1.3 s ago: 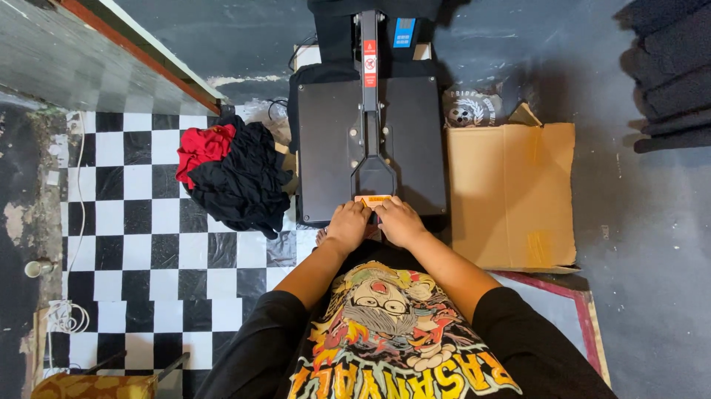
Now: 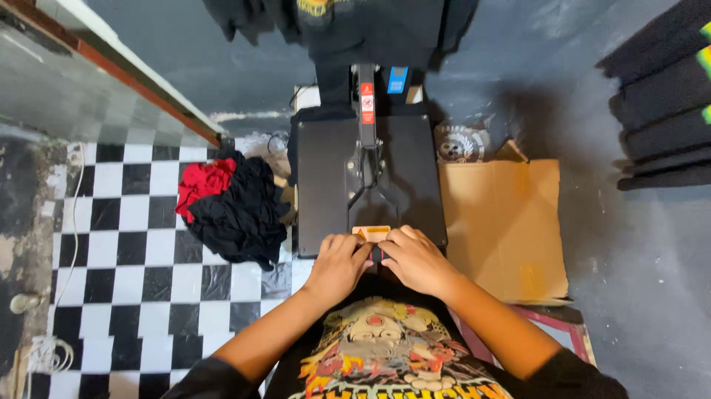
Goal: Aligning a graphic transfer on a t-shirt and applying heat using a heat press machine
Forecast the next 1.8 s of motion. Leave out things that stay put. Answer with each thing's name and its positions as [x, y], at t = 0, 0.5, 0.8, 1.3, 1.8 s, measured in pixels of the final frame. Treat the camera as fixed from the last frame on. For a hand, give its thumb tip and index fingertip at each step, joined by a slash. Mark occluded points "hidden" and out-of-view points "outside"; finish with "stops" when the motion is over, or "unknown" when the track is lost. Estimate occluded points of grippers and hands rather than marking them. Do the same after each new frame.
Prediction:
black heat press lid with lever handle: [369, 183] [385, 161] [384, 161] [387, 147] [387, 147]
left hand: [371, 263]/[369, 246] [390, 102]/[382, 79] [377, 87]/[376, 49] [366, 240]/[375, 226] [314, 268]/[299, 251]
right hand: [384, 266]/[383, 247] [419, 104]/[430, 80] [421, 85]/[431, 51] [417, 233]/[418, 218] [407, 277]/[413, 257]

